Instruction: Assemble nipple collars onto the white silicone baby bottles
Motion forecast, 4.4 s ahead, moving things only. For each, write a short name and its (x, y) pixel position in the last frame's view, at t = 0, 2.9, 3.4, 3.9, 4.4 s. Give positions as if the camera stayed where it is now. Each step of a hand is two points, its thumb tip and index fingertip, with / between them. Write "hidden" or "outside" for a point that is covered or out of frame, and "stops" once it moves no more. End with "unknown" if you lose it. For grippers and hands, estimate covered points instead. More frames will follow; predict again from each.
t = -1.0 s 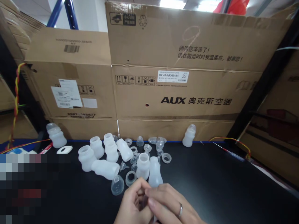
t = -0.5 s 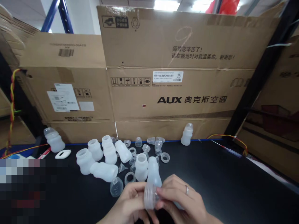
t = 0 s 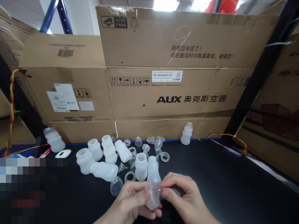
white silicone baby bottle: (153, 170) (153, 170) (150, 199) (143, 193) (145, 196)
clear nipple collar: (153, 195) (164, 193) (170, 170) (163, 180) (165, 187)
right hand: (159, 190)/(157, 192) (168, 181)/(168, 185) (177, 163)/(175, 167) (169, 185)/(164, 171) (171, 209)/(161, 168)

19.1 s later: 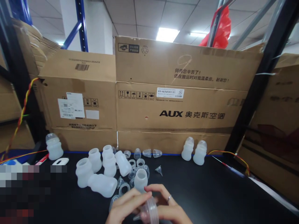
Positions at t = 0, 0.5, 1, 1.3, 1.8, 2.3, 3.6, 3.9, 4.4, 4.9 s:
white silicone baby bottle: (141, 180) (141, 180) (128, 209) (135, 205) (150, 195) (154, 191) (157, 197) (159, 197) (156, 205) (160, 200)
clear nipple collar: (149, 212) (140, 194) (132, 179) (126, 175) (133, 184) (136, 182) (135, 185) (138, 186) (136, 195) (137, 186)
right hand: outside/(143, 206) (154, 205)/(155, 184) (135, 220)/(137, 185) (140, 217)/(139, 197) (152, 203)/(152, 191) (158, 201)/(156, 197) (158, 203)/(160, 191) (162, 206)/(160, 206) (161, 196)/(154, 193) (158, 212)/(157, 191)

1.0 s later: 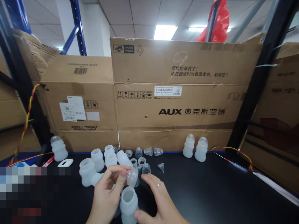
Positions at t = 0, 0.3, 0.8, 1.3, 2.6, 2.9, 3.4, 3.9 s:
white silicone baby bottle: (129, 206) (136, 202) (149, 192) (153, 187) (156, 194) (157, 193) (155, 201) (158, 196)
clear nipple collar: (131, 177) (126, 173) (133, 182) (136, 179) (134, 182) (137, 183) (135, 192) (136, 183)
left hand: (127, 171)/(128, 175) (122, 169)/(122, 172) (130, 175)/(130, 176) (137, 177)/(133, 173) (140, 190)/(138, 176) (142, 192)/(140, 178) (139, 207)/(138, 179) (139, 189)/(138, 175)
right hand: (137, 216)/(138, 183) (141, 213)/(140, 194) (152, 200)/(152, 188) (157, 198)/(155, 194) (157, 199)/(159, 188) (161, 202)/(158, 202) (159, 192)/(154, 190) (157, 208)/(156, 188)

